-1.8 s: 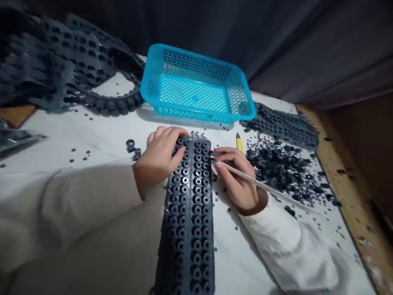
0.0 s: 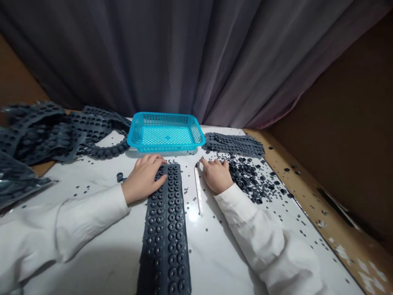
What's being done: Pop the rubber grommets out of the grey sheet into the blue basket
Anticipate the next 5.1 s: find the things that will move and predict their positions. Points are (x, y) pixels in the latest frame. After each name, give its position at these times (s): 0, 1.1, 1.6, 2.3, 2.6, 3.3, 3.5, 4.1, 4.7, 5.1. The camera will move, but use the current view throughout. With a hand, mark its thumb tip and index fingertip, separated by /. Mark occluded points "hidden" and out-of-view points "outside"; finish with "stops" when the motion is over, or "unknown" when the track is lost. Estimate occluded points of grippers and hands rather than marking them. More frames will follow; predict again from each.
grey rubber grommet sheet: (166, 220) (155, 213) (155, 213) (153, 212) (152, 214) (155, 214) (152, 219) (148, 222) (148, 226) (148, 222)
yellow craft knife: hidden (217, 167) (219, 242) (220, 253) (207, 248) (216, 227) (216, 230) (214, 231) (210, 231) (219, 249)
left hand: (164, 174)/(166, 166) (161, 286)/(162, 273) (163, 276)/(162, 276) (175, 270)/(176, 267) (174, 272)/(175, 266) (171, 282)/(163, 292) (156, 287)/outside outside/(161, 289) (160, 279)/(155, 276) (159, 256)/(168, 210)
right hand: (206, 169)/(202, 163) (193, 174)/(194, 181) (193, 248)/(206, 261) (194, 250)/(205, 262) (181, 258)/(182, 250) (190, 235)/(190, 233) (190, 243)/(189, 235) (191, 253)/(194, 237) (196, 241)/(189, 232) (193, 244)/(187, 242)

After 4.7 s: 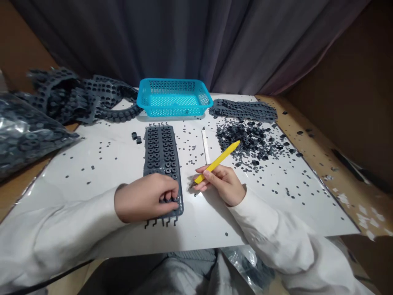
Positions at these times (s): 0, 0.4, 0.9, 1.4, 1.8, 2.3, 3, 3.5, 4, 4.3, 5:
yellow craft knife: (216, 163) (224, 173) (216, 184) (217, 187) (216, 189) (220, 183) (218, 181) (219, 184) (196, 187) (185, 188) (186, 187)
left hand: (175, 200)/(171, 199) (173, 191)/(179, 161) (162, 151)/(164, 142) (168, 168)/(167, 153) (173, 208)/(174, 202) (170, 204)/(173, 205) (165, 162)/(164, 162) (160, 146)/(162, 145) (160, 146)/(163, 145) (160, 146)/(163, 145) (157, 142)/(159, 140)
right hand: (204, 171)/(198, 172) (201, 173)/(196, 177) (191, 186)/(187, 188) (193, 189)/(188, 195) (195, 196)/(190, 203) (193, 186)/(192, 192) (195, 177)/(183, 173) (192, 178)/(182, 172) unknown

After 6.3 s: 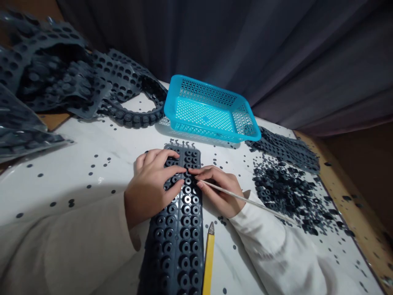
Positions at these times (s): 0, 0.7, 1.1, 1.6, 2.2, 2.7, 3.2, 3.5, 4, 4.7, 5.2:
white craft knife: (246, 200) (245, 203) (243, 205) (239, 210) (242, 209) (251, 194) (251, 199) (254, 195) (242, 192) (241, 199) (240, 203)
left hand: (179, 177)/(184, 172) (184, 171)/(184, 174) (183, 171)/(184, 176) (184, 171)/(184, 176) (183, 172)/(183, 175) (185, 181)/(184, 180) (185, 178)/(186, 183) (184, 177)/(184, 176) (185, 166)/(186, 164) stops
right hand: (199, 182)/(197, 183) (199, 183)/(198, 184) (200, 183)/(197, 184) (200, 182)/(198, 184) (200, 182)/(198, 183) (202, 186)/(203, 190) (201, 186)/(201, 190) (206, 178)/(205, 179) (198, 175)/(197, 175) (200, 176)/(198, 176) (201, 174)/(197, 176)

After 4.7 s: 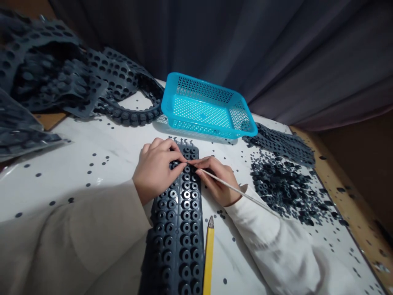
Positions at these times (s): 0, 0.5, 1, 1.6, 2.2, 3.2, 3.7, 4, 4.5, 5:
grey rubber grommet sheet: (179, 211) (179, 211) (179, 211) (177, 214) (175, 223) stops
white craft knife: (238, 192) (237, 196) (241, 187) (231, 192) stops
yellow craft knife: (209, 258) (209, 258) (209, 258) (209, 258) (209, 258) (251, 251) (252, 263) (257, 268) (256, 279) (255, 280)
left hand: (184, 161)/(185, 163) (184, 161)/(184, 164) (183, 162)/(185, 161) (183, 162)/(185, 160) (183, 171)/(183, 156) (179, 241)/(182, 232) (181, 235)/(181, 237) stops
right hand: (198, 171)/(196, 172) (199, 169)/(196, 171) (198, 170)/(198, 171) (212, 160)/(210, 164) (241, 201)/(232, 194) (227, 259)/(212, 241) (199, 261)/(202, 266) (201, 259)/(202, 264) (201, 260)/(200, 268) (203, 255)/(201, 261)

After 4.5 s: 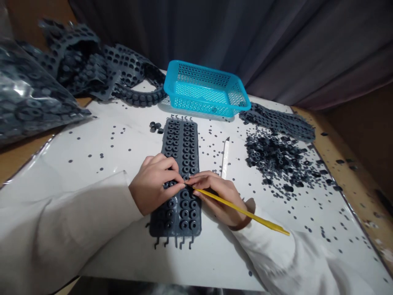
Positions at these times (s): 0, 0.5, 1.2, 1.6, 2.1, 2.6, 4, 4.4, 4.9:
yellow craft knife: (241, 211) (240, 212) (243, 201) (239, 204) (238, 209) (239, 209) (243, 223) (254, 219) (259, 238)
left hand: (182, 181)/(181, 186) (181, 181)/(182, 186) (181, 182)/(183, 183) (181, 181)/(182, 185) (182, 181)/(181, 185) (182, 181)/(182, 185) (187, 232)/(185, 222) (191, 228)/(190, 221) (192, 223)/(188, 223)
right hand: (196, 192)/(195, 195) (197, 188)/(195, 192) (199, 190)/(200, 191) (195, 193)/(195, 194) (195, 193)/(194, 194) (196, 192)/(196, 193) (212, 233)/(216, 236) (214, 232)/(205, 223) (208, 237)/(206, 236)

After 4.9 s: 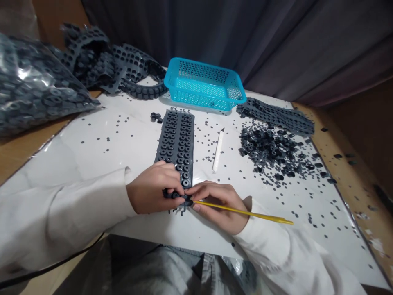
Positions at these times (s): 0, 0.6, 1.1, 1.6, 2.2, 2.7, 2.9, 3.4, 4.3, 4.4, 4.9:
yellow craft knife: (242, 212) (240, 209) (240, 217) (242, 229) (241, 229) (242, 210) (243, 211) (242, 219) (241, 217) (242, 218) (241, 208)

